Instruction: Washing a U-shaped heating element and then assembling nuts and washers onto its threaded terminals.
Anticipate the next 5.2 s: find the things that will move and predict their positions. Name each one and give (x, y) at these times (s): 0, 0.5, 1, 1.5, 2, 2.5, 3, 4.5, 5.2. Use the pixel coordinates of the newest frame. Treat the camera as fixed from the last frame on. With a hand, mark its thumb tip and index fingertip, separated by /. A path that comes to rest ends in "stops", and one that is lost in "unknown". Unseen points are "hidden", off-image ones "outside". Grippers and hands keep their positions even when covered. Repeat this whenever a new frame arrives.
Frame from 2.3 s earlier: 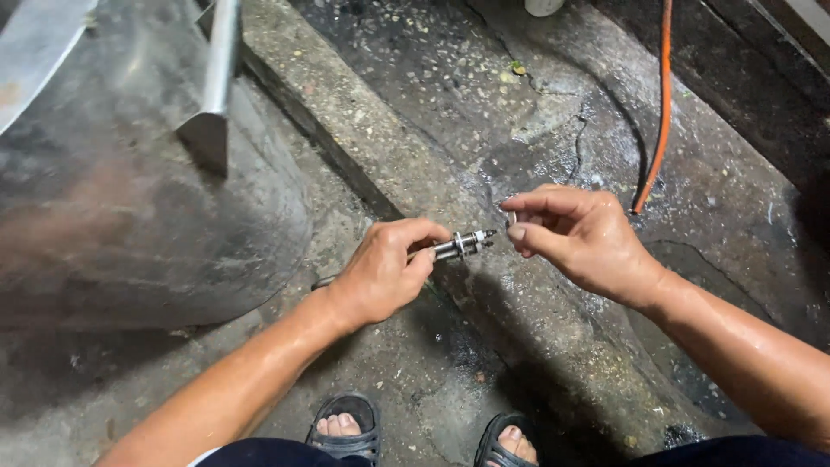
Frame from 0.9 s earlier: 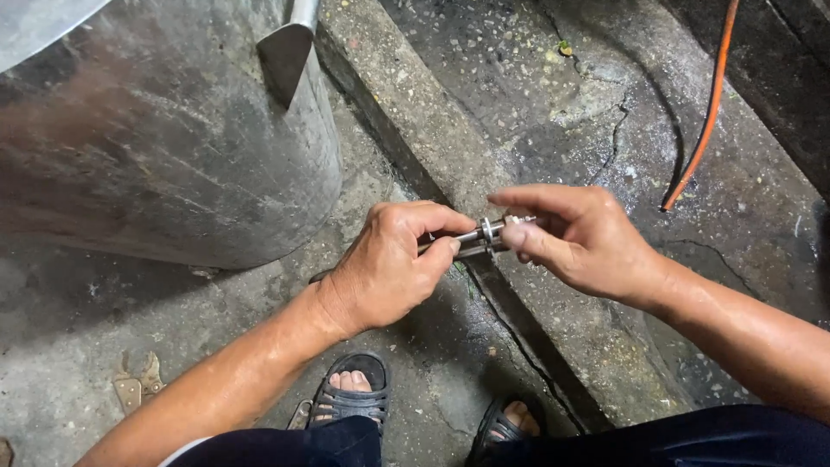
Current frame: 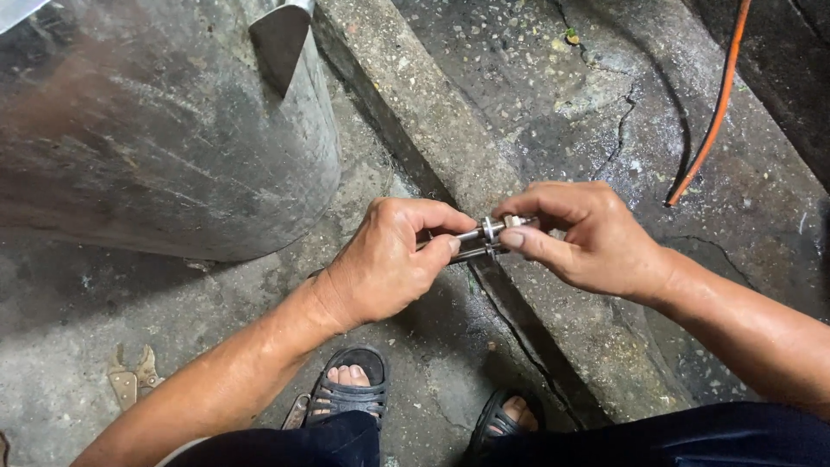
right hand: (499, 231)/(496, 223) (500, 232)/(506, 242) (509, 221)/(522, 249) (508, 214)/(520, 248) (505, 202)/(516, 250) (497, 213)/(493, 235) (498, 237)/(501, 241) (498, 213)/(509, 248) (494, 203)/(513, 252)

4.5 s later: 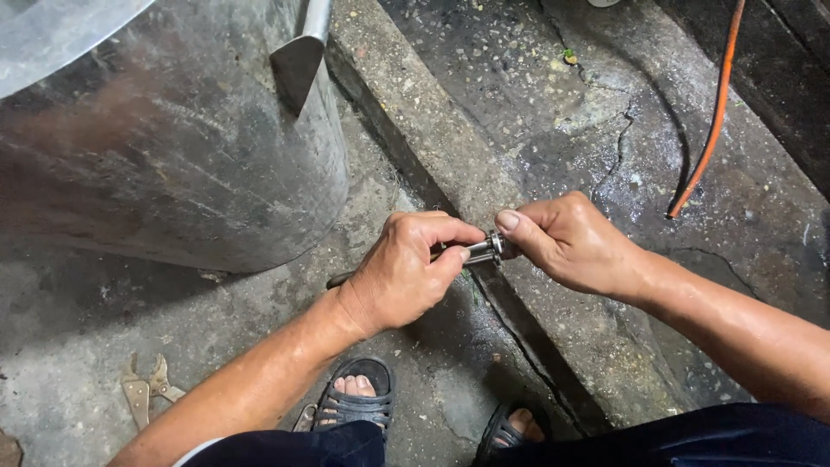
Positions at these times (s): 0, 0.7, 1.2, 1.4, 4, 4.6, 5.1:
U-shaped metal heating element: (447, 256) (445, 256) (447, 259) (446, 261) (494, 241) stops
left hand: (461, 247)/(487, 235) (459, 245)/(482, 234) (459, 249)/(482, 238) (462, 250)/(483, 238) (152, 449)/(157, 439) (152, 459)/(149, 458) outside/(170, 455)

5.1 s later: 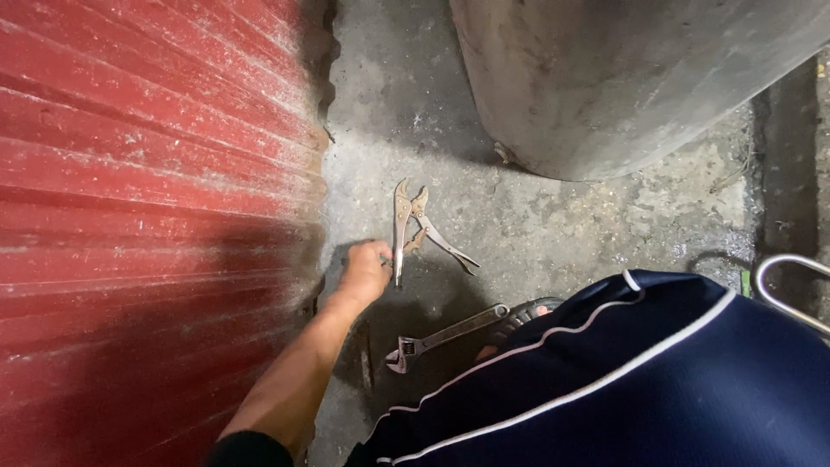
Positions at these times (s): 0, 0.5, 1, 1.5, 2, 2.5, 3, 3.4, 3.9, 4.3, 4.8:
short green wire with ring terminals: (386, 262) (462, 221) hidden hidden hidden hidden hidden hidden hidden hidden hidden
left hand: (393, 268)/(396, 260) (467, 234)/(463, 216) unknown

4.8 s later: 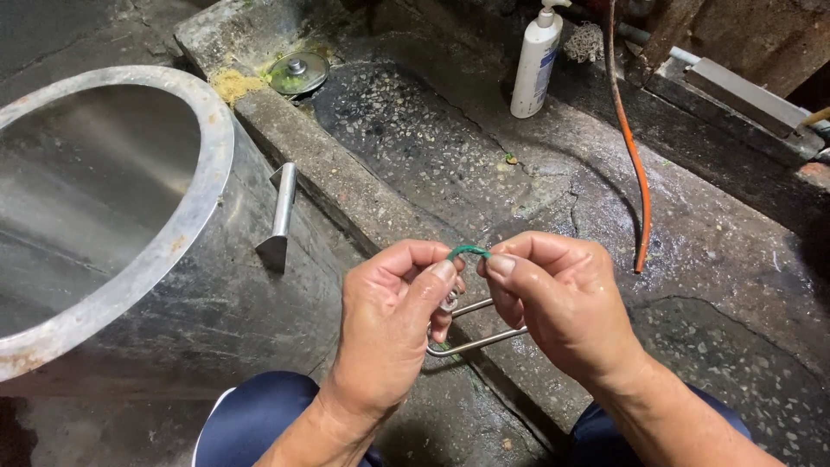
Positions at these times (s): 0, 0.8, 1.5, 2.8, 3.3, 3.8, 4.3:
short green wire with ring terminals: (467, 249) (455, 230) (465, 234) (464, 233) (464, 229) (457, 237) (456, 237)
metal hex nut: (449, 301) (433, 291) (439, 298) hidden hidden hidden hidden
left hand: (452, 266)/(457, 262) (434, 252)/(439, 255) (455, 260)/(450, 266) (454, 270)/(466, 270) (449, 265)/(460, 264) (448, 262)/(452, 272) (446, 261)/(449, 270)
right hand: (493, 261)/(493, 282) (508, 253)/(477, 259) (503, 246)/(493, 264) (497, 253)/(491, 267) (501, 242)/(498, 262) (496, 250)/(493, 267) (508, 240)/(494, 264)

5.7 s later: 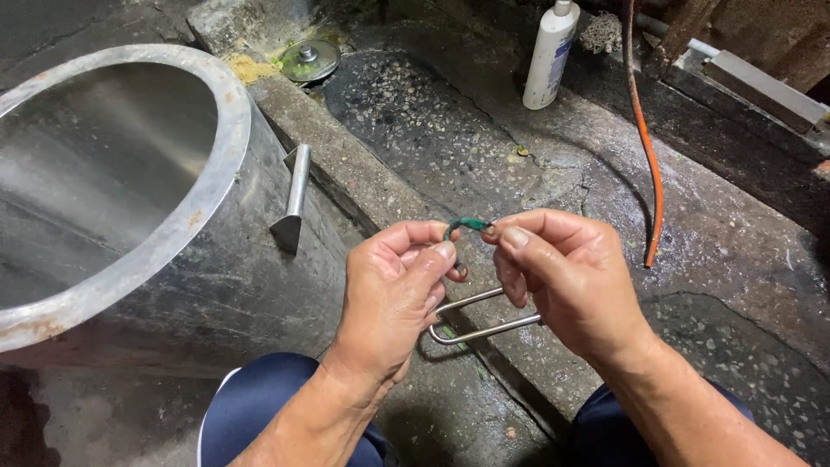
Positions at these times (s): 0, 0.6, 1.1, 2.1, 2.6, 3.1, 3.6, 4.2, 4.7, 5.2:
short green wire with ring terminals: (464, 222) (481, 257) (477, 262) (476, 259) (479, 257) (470, 265) (474, 258) (476, 259) (477, 259) (469, 262)
left hand: (456, 247)/(459, 238) (456, 241)/(477, 245) (455, 245)/(460, 233) (455, 242)/(456, 232) (473, 259)/(456, 234) (470, 259)/(453, 233) (454, 249)/(463, 227) (454, 251)/(462, 232) (456, 249)/(464, 238) (452, 238)/(452, 234)
right hand: (506, 236)/(492, 237) (511, 226)/(505, 225) (507, 233)/(496, 225) (504, 236)/(490, 226) (505, 232)/(498, 231) (495, 242)/(491, 244) (504, 235)/(497, 234) (502, 235)/(496, 234) (504, 234)/(498, 233) (494, 241)/(489, 240)

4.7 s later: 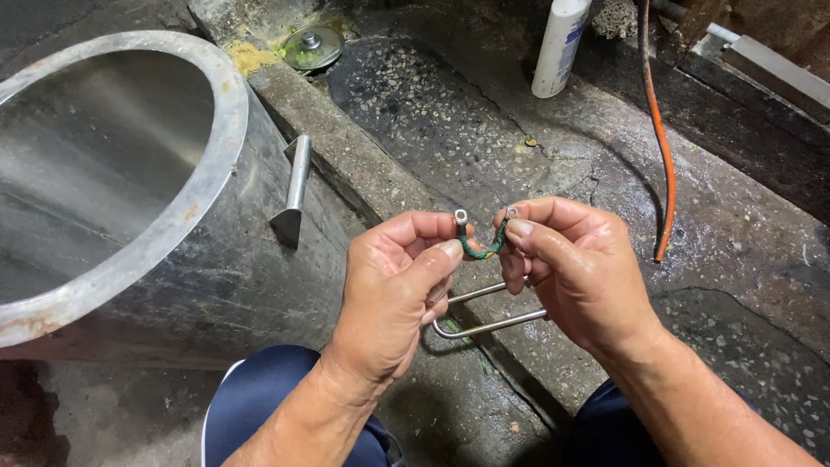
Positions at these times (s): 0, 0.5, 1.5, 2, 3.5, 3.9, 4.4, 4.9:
U-shaped metal heating element: (490, 307) (490, 307) (490, 307) (490, 307) (496, 305) (519, 308) (530, 320) (545, 339)
short green wire with ring terminals: (482, 256) (474, 259) (569, 197) (708, 215) (595, 349) (606, 351) (656, 366) hidden
left hand: (461, 245)/(469, 234) (456, 234)/(457, 230) (527, 188)/(530, 196) (537, 260)/(537, 266) (520, 327)/(519, 319) (524, 312)/(518, 311) (530, 323)/(522, 326) (545, 343)/(536, 344)
right hand: (511, 229)/(504, 228) (501, 237)/(495, 236) (613, 166)/(606, 177) (753, 187)/(750, 193) (606, 326)/(600, 318) (610, 319)/(599, 311) (655, 331)/(634, 319) (619, 331)/(613, 322)

